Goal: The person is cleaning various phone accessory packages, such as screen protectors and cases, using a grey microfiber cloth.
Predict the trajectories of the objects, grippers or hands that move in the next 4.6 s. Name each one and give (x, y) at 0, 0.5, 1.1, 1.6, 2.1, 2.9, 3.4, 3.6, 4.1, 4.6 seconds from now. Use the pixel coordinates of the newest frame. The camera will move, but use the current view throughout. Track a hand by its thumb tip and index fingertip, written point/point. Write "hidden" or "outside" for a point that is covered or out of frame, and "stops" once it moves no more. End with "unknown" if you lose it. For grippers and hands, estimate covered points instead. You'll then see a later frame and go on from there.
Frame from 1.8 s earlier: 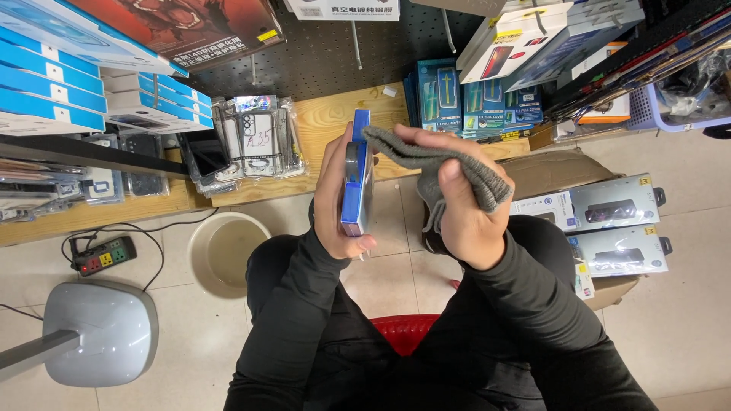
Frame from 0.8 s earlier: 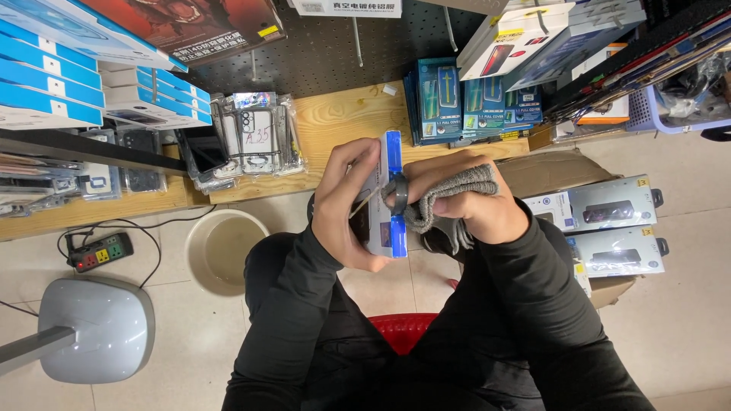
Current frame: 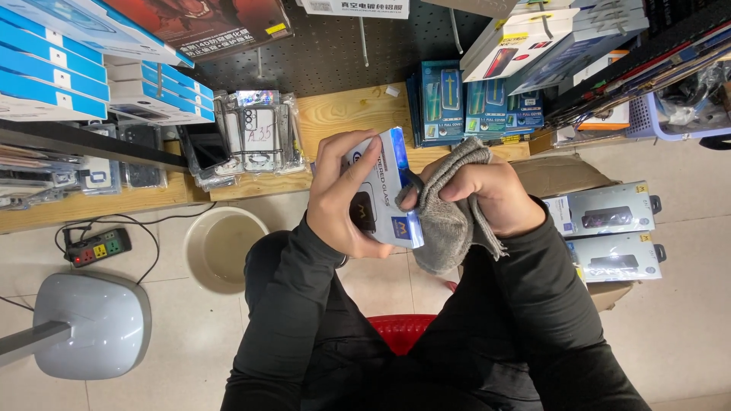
blue and white tempered glass package: (386, 192) (381, 186) (368, 169) (347, 152) (355, 158) (329, 153) (332, 158) (328, 148) (352, 155) (375, 183)
grey microfiber cloth: (450, 209) (432, 194) (467, 170) (421, 201) (412, 185) (438, 214) (400, 185) (388, 204) (440, 155) (413, 167)
left hand: (409, 238)/(380, 143) (403, 252)/(374, 135) (382, 193)/(355, 135) (370, 177)/(326, 110) (387, 180)/(343, 117) (379, 169)/(292, 115) (385, 164)/(304, 133) (377, 154)/(302, 124) (391, 168)/(315, 120) (411, 198)/(385, 141)
right hand: (448, 195)/(409, 193) (430, 190)/(389, 168) (505, 147)/(457, 115) (414, 209)/(386, 179) (404, 188)/(386, 148) (444, 215)/(403, 194) (395, 188)/(382, 148) (379, 209)/(368, 169) (434, 179)/(418, 136) (404, 186)/(390, 131)

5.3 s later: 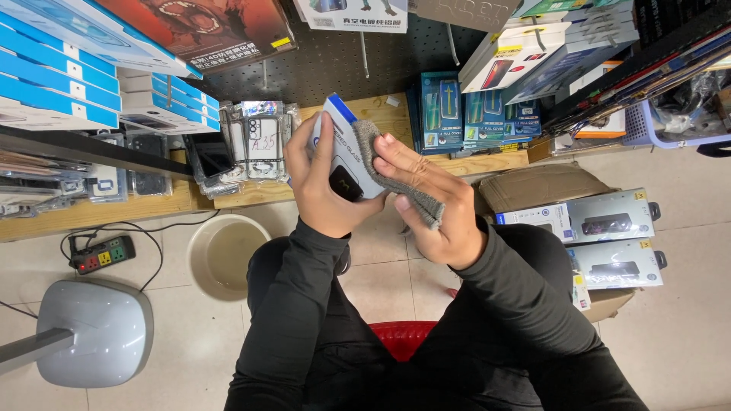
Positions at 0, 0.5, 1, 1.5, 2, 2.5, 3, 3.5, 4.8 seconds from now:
blue and white tempered glass package: (348, 154) (353, 155) (366, 156) (398, 190) (380, 199) (383, 203) (382, 202) (310, 154) (387, 199)
grey microfiber cloth: (394, 179) (409, 176) (421, 151) (442, 121) (381, 146) (367, 174) (372, 171) (329, 247) (443, 120)
left hand: (388, 179)/(327, 115) (387, 178)/(332, 115) (400, 177)/(336, 112) (376, 169)/(388, 158) (344, 139)/(385, 126) (347, 144)/(378, 133) (333, 143)/(371, 131) (259, 142)/(297, 107) (372, 176)/(416, 167)
right hand: (397, 195)/(375, 162) (405, 177)/(385, 152) (448, 130)/(417, 110) (477, 117)/(458, 99) (382, 215)/(376, 121) (348, 227)/(342, 153) (350, 217)/(342, 154) (323, 305)/(292, 265) (473, 100)/(451, 75)

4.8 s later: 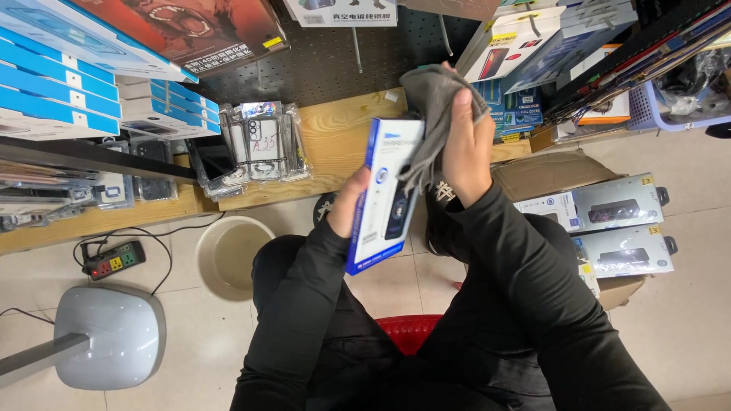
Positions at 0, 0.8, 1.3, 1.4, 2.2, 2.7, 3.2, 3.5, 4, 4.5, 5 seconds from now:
blue and white tempered glass package: (384, 194) (351, 178) (363, 173) (343, 163) (351, 161) (410, 197) (345, 149) (290, 192) (315, 245) (326, 249) (363, 236)
grey microfiber cloth: (436, 112) (377, 145) (434, 117) (439, 100) (357, 177) (441, 113) (432, 118) (399, 156) (403, 240) (399, 261) (428, 313)
left hand: (367, 171)/(412, 161) (320, 157)/(351, 124) (324, 163)/(347, 146) (303, 138)/(354, 117) (344, 137)/(320, 105) (400, 166)/(403, 140) (305, 146)/(310, 114) (285, 152)/(327, 148) (306, 220)/(356, 223) (320, 230)/(350, 228) (330, 197)/(327, 185)
right hand: (464, 91)/(443, 67) (368, 184)/(370, 128) (461, 87)/(474, 103) (456, 119)/(434, 80) (365, 210)/(355, 154) (484, 111)/(465, 69) (476, 76)/(463, 96) (419, 114)/(425, 128) (403, 201)/(427, 240) (402, 234)/(416, 259) (400, 299)/(404, 291)

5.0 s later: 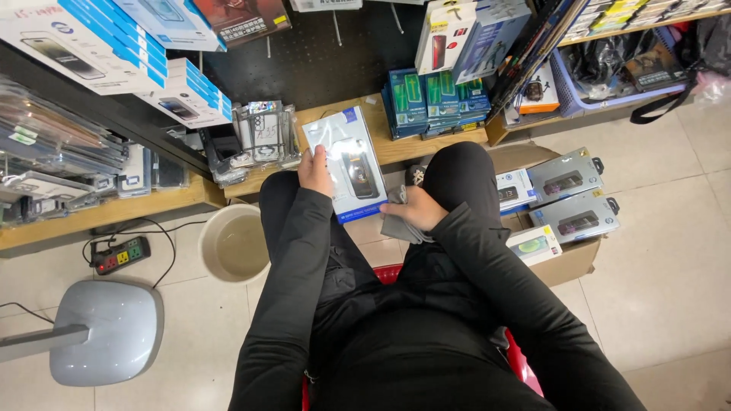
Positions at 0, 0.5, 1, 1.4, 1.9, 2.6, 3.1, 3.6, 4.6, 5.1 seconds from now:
blue and white tempered glass package: (346, 164) (577, 140) (516, 194) (505, 193) (503, 193) (507, 183) stops
grey microfiber cloth: (400, 219) (534, 207) (484, 229) (472, 228) (473, 229) (489, 201) (481, 238) (518, 185) (372, 172) (375, 181)
left hand: (320, 146)/(318, 143) (348, 184)/(354, 182) (371, 201)/(372, 195) (379, 205)/(382, 199) (380, 207)/(381, 201) (386, 211)/(386, 205) (383, 212)/(384, 205) (392, 208)/(388, 188) (373, 177)/(355, 173) (375, 188)/(364, 185)
right hand: (376, 205)/(380, 206) (545, 182)/(542, 185) (496, 208)/(498, 217) (482, 207)/(487, 219) (480, 211)/(484, 220) (480, 201)/(499, 188) (489, 226)/(490, 237) (518, 199)/(512, 184) (539, 224)/(548, 222) (512, 125)/(531, 111)

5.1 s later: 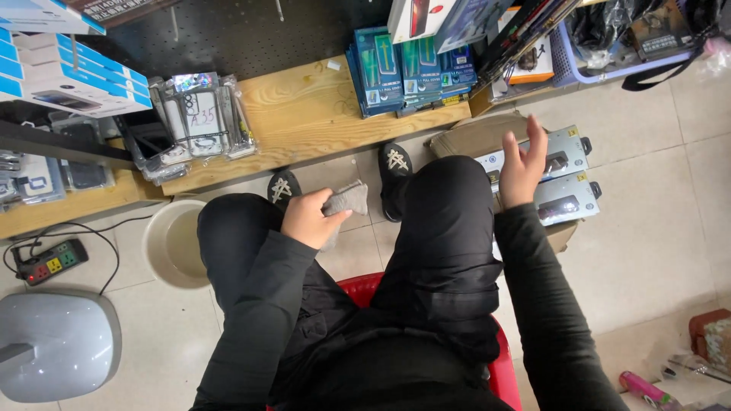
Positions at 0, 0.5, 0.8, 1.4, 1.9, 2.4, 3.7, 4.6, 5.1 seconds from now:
grey microfiber cloth: (346, 203) (310, 161) (318, 106) (369, 133) (321, 190) (341, 153) (327, 149) (331, 140) (332, 139)
bunch of white boxes with red phone picture: (419, 18) (419, 18) (419, 18) outside (421, 68) (301, 133) (288, 117) (282, 119) (288, 121)
left hand: (346, 213)/(333, 209) (320, 155)/(301, 150) (319, 93)/(304, 101) (414, 24)/outside (397, 90)/(389, 70) (297, 129)/(289, 131) (184, 153)/(135, 142) (329, 150)/(294, 137) (323, 152)/(295, 135)
right hand: (508, 134)/(531, 116) (326, 66)/(287, 124) (323, 105)/(327, 103) (378, 135)/(390, 131) (339, 193)/(340, 181) (341, 156)/(349, 146) (327, 150)/(338, 145) (334, 140)/(351, 134) (335, 136)/(352, 134)

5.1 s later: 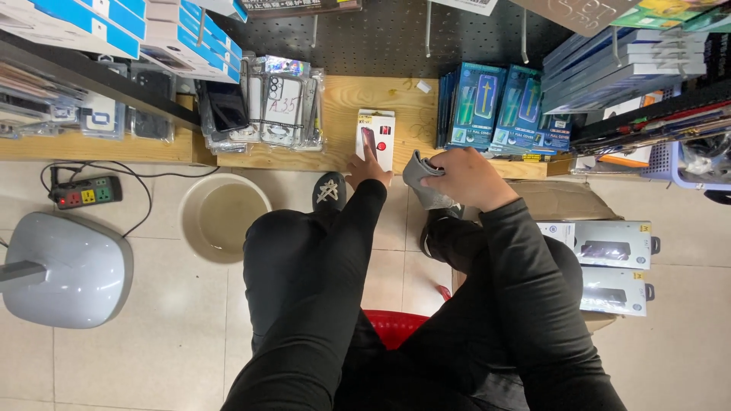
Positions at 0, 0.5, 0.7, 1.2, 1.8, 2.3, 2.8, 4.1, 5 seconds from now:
grey microfiber cloth: (423, 180) (431, 177) (425, 181) (419, 182) (421, 176) (460, 124) (451, 116) (446, 133) (418, 126)
bunch of white boxes with red phone picture: (375, 140) (384, 159) stops
black smartphone: (226, 106) (226, 106) (226, 99) (225, 108) (219, 106) (243, 109) stops
left hand: (389, 172)/(366, 146) (319, 132)/(308, 127) (251, 113)/(213, 101) (250, 136)/(200, 112) (235, 122)/(194, 104) (388, 127)/(390, 121) (431, 108)/(417, 95) (432, 121)/(432, 115) (399, 122)/(402, 72)
right hand: (426, 178)/(446, 182) (433, 174)/(457, 179) (424, 182)/(452, 183) (424, 180)/(444, 184) (426, 176)/(447, 181) (472, 124)/(476, 106) (484, 112)/(476, 114) (480, 108)/(473, 109) (429, 138)/(432, 117)

